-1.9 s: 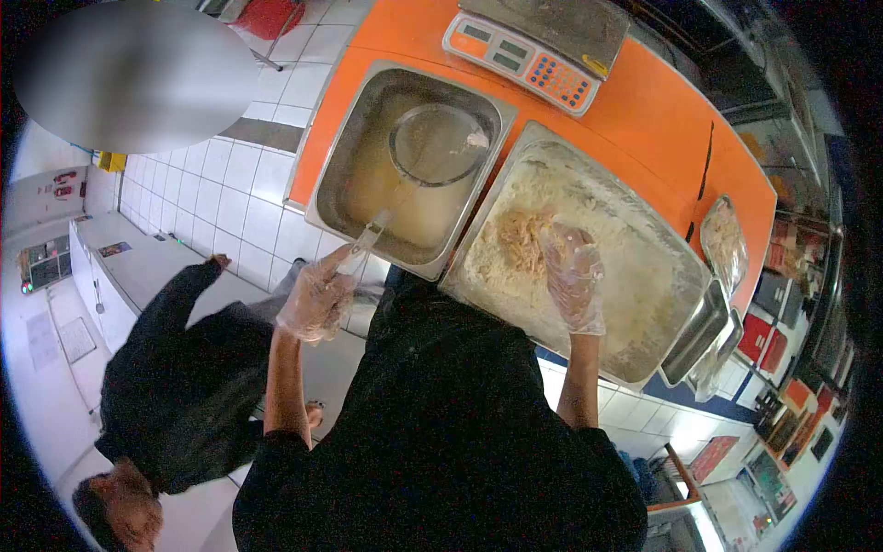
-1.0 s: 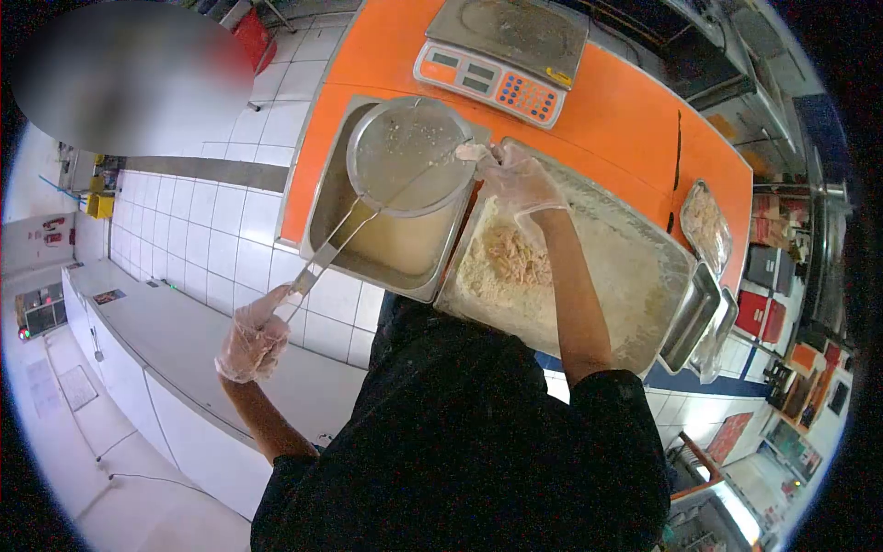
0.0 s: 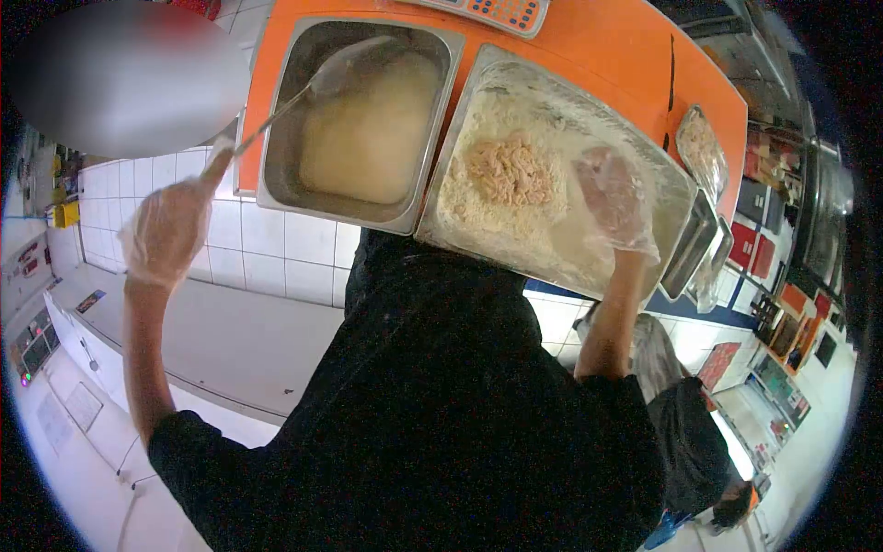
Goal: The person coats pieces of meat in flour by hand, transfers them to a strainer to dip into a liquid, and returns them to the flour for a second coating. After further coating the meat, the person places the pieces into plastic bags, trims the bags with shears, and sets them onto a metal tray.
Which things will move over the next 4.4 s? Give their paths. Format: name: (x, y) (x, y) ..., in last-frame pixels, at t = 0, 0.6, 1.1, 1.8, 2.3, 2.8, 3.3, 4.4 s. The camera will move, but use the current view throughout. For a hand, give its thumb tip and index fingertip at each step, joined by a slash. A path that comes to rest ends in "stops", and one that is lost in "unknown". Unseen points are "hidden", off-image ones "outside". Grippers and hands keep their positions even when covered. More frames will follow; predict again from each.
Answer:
long-handled metal strainer: (331, 77) (310, 146) (344, 166) (374, 112) (369, 101) (344, 119) (360, 120) (360, 120)
left hand: (204, 198)/(222, 144) (168, 221)/(193, 190) (232, 271)/(241, 266) (329, 252)/(334, 228) (328, 268)/(329, 239) (321, 260)/(318, 239) (512, 206)/(506, 168) (463, 199)/(456, 189)
right hand: (581, 163)/(591, 155) (577, 252)/(583, 244) (583, 253)/(587, 239) (580, 253)/(582, 239) (581, 215)/(583, 205) (582, 201)/(591, 193) (593, 190)/(595, 178) (576, 246)/(581, 232)

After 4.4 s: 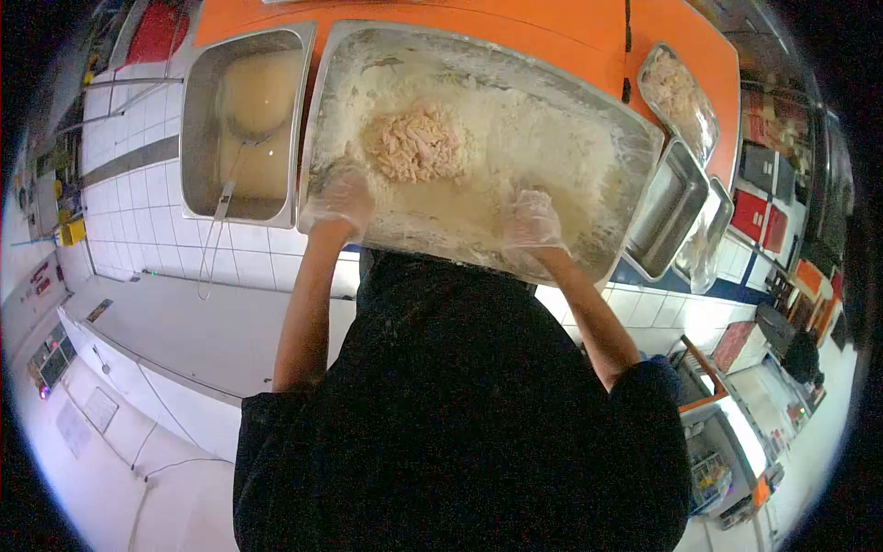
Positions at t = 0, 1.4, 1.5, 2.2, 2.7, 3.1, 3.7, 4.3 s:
left hand: (360, 182)/(356, 173) (399, 202)/(404, 198) (398, 194)/(406, 189) (420, 202)/(419, 195) (417, 119)/(414, 96) (534, 144)/(528, 129) (542, 219)/(557, 209) (499, 244)/(504, 240)
right hand: (516, 219)/(523, 203) (442, 205)/(439, 201) (443, 201)/(439, 197) (450, 206)/(448, 189) (503, 127)/(519, 103) (554, 150)/(552, 131) (539, 241)/(542, 233) (560, 244)/(564, 231)

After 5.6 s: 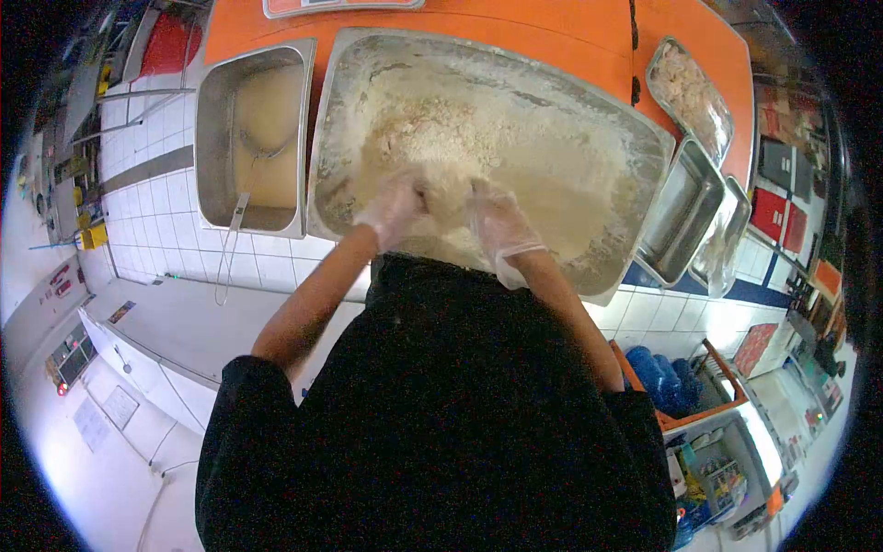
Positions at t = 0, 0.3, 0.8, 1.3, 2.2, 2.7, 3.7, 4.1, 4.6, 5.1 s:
pile of meat strips: (430, 144) (420, 159) (427, 140) (442, 148) (453, 153) (443, 151) (438, 143) (437, 178) (452, 173) (459, 157)
left hand: (430, 187)/(434, 174) (400, 155)/(394, 128) (431, 157)/(423, 131) (414, 159)/(411, 114) (431, 174)/(438, 120) (413, 187)/(407, 175) (395, 112)/(404, 88) (394, 160)/(403, 139) (393, 164)/(404, 145) (417, 128)/(420, 99)
right hand: (464, 210)/(462, 199) (452, 174)/(454, 151) (508, 180)/(512, 162) (506, 175)/(503, 157) (493, 168)/(492, 146) (470, 200)/(472, 199) (470, 112)/(477, 103) (491, 168)/(490, 156) (519, 203)/(519, 192) (531, 167)/(534, 147)

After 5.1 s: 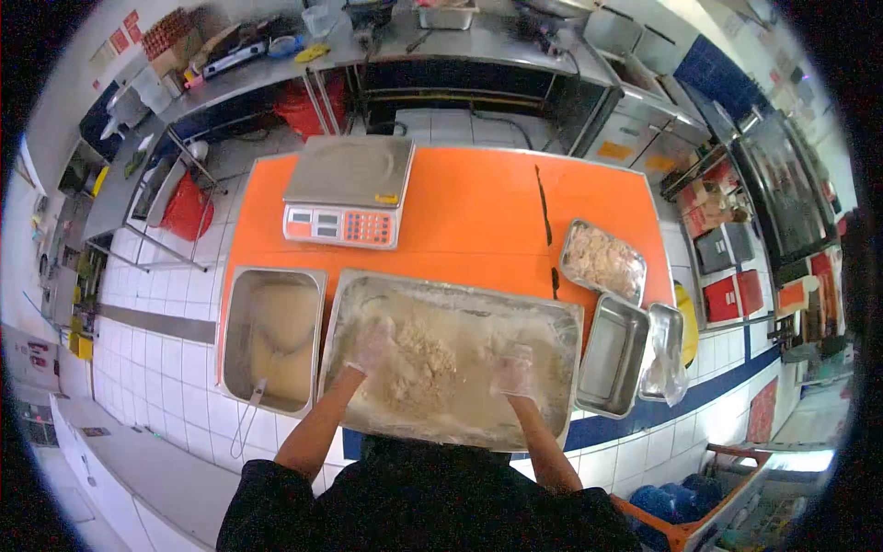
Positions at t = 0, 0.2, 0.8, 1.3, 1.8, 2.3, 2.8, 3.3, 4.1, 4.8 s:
pile of meat strips: (428, 366) (433, 365) (428, 394) (428, 376) (431, 361) (437, 368) (432, 399) (434, 377) (439, 387) (460, 372)
left hand: (396, 345)/(397, 323) (419, 344)/(422, 326) (414, 381)/(415, 370) (389, 367)/(392, 362) (386, 349)/(388, 335) (411, 339)/(414, 324) (400, 380)/(408, 370) (411, 351)/(419, 348) (440, 371)/(434, 349) (415, 339)/(415, 322)
right hand: (480, 364)/(482, 349) (480, 353)/(484, 337) (443, 376)/(438, 361) (474, 403)/(473, 390) (472, 380)/(472, 366) (473, 356)/(475, 347) (465, 396)/(463, 388) (494, 372)/(492, 358) (459, 369)/(465, 355) (402, 408)/(400, 392)

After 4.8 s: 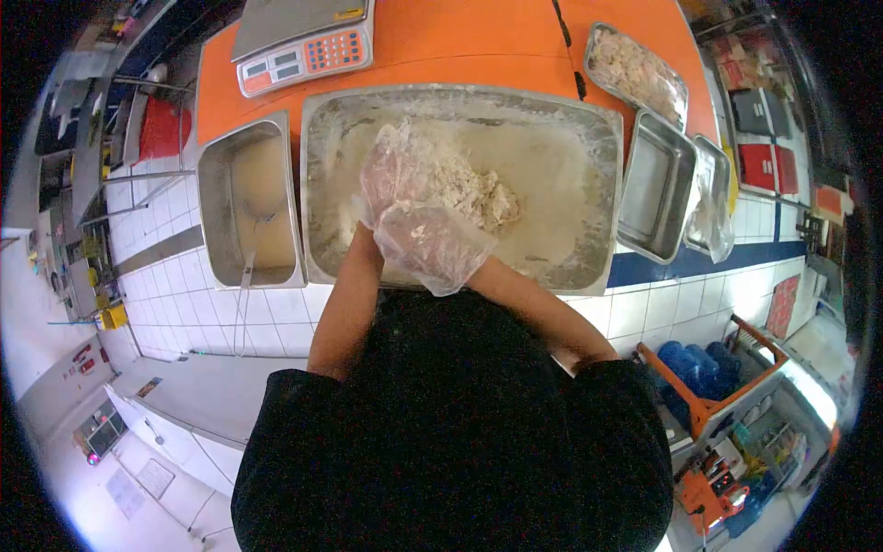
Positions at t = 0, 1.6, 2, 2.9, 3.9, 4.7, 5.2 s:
pile of meat strips: (466, 190) (443, 206) (444, 210) (452, 204) (460, 231) (471, 218) (496, 205)
left hand: (407, 159)/(405, 138) (424, 181)/(425, 170) (402, 189)/(398, 172) (427, 220)/(434, 192) (434, 216)/(442, 192) (478, 208)/(485, 182) (473, 214)/(476, 195)
right hand: (396, 248)/(391, 228) (441, 172)/(446, 164) (477, 196)/(479, 174) (482, 182)/(470, 181) (492, 214)/(485, 199) (506, 215)/(498, 188) (544, 212)/(541, 194)

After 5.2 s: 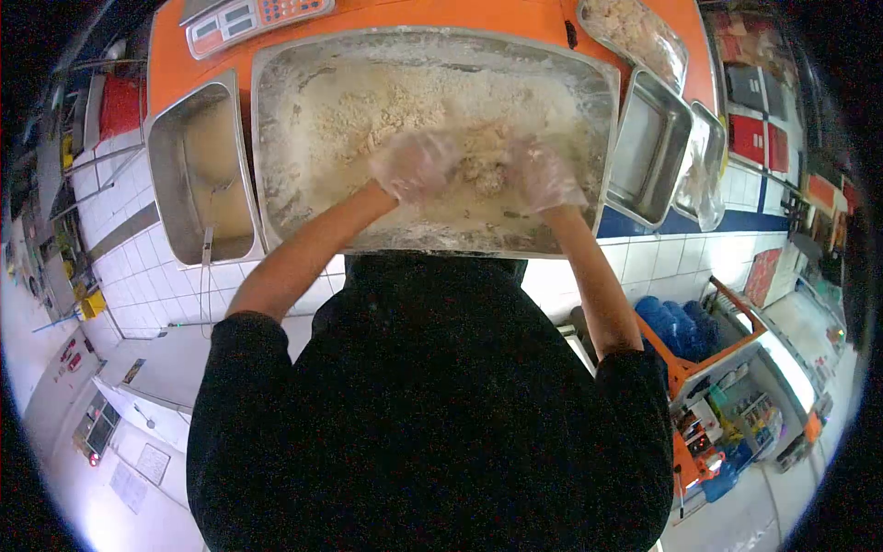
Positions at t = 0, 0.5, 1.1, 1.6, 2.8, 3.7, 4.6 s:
pile of meat strips: (472, 157) (437, 144) (437, 144) (437, 144) (437, 144) hidden hidden
left hand: (447, 168)/(450, 147) (492, 182)/(488, 162) (505, 195)/(500, 182) (533, 305)/(535, 290) (499, 334)/(493, 319) (560, 211)/(556, 198) (559, 208)/(561, 201)
right hand: (526, 166)/(523, 147) (508, 207)/(495, 173) (580, 319)/(584, 304) (592, 195)/(589, 190) (607, 254)/(607, 234) (617, 215)/(611, 201) (583, 142)/(580, 131)

